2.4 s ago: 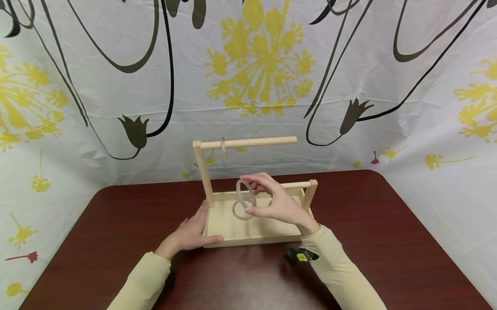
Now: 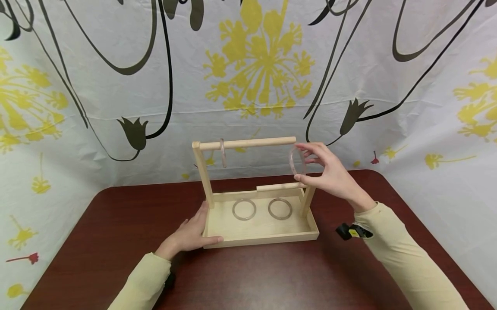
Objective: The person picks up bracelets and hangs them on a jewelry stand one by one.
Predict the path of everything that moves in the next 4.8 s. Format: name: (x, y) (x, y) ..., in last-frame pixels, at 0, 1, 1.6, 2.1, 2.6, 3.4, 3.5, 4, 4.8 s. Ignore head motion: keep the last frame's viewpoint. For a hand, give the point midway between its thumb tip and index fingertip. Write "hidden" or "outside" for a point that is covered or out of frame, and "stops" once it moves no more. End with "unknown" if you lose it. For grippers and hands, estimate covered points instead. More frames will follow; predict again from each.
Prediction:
translucent pale pink bangle: (297, 162) (297, 147) (287, 149) (280, 148) (276, 150) (266, 151) (264, 151) (256, 150) (248, 152)
right hand: (300, 161) (300, 145) (289, 142) (282, 145) (279, 145) (268, 147) (267, 147) (260, 147) (251, 148)

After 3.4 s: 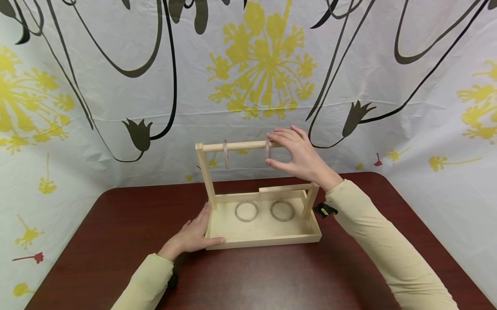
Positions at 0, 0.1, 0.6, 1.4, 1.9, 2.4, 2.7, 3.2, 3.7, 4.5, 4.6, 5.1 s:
translucent pale pink bangle: (269, 152) (266, 152) (259, 151) (250, 154) stops
right hand: (271, 148) (270, 148) (262, 149) (253, 149) (253, 149) (257, 147) (267, 145) (285, 145) (299, 151) (316, 173) (318, 177) (319, 196)

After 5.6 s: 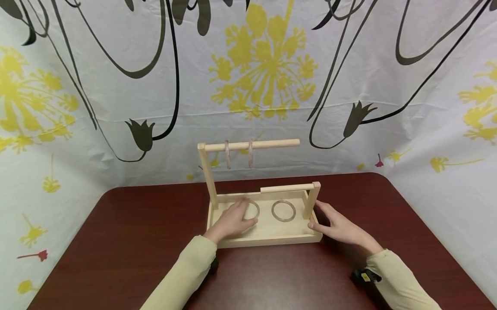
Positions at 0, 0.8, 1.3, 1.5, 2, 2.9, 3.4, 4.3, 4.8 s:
left hand: (258, 209) (257, 213) (255, 214) (256, 215) (252, 220) (250, 216) (249, 213) (251, 205) (253, 199)

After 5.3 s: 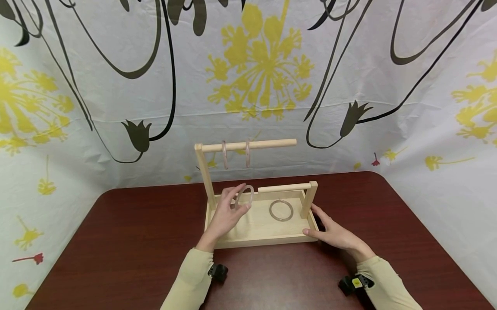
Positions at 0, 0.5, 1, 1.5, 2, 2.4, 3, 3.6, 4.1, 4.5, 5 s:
translucent pale pink bangle: (245, 198) (254, 194) (266, 193) (271, 194) (273, 193) (279, 194) (286, 193) (294, 192) stops
left hand: (253, 195) (260, 192) (272, 190) (277, 191) (279, 190) (284, 190) (292, 191) (300, 190) (300, 190) (294, 188) (276, 185)

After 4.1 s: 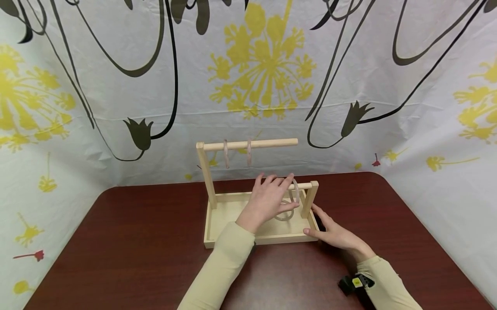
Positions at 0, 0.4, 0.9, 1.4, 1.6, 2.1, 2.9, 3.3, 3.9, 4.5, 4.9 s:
left hand: (301, 190) (295, 187) (277, 185) (269, 187) (266, 189) (265, 193) (278, 200) (287, 204) (293, 208) (292, 214) (288, 216)

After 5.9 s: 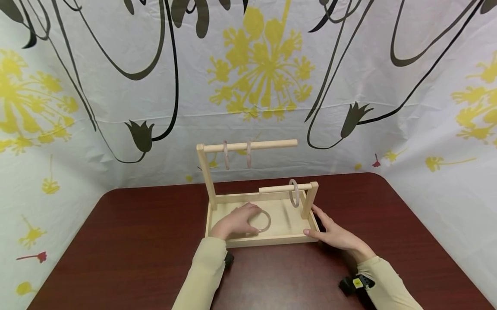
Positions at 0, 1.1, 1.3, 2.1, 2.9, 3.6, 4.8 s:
translucent pale pink bangle: (259, 221) (254, 222) (255, 221) (253, 219) (247, 209) (248, 201) (269, 195)
left hand: (264, 222) (259, 224) (260, 223) (258, 218) (254, 209) (254, 201) (276, 194)

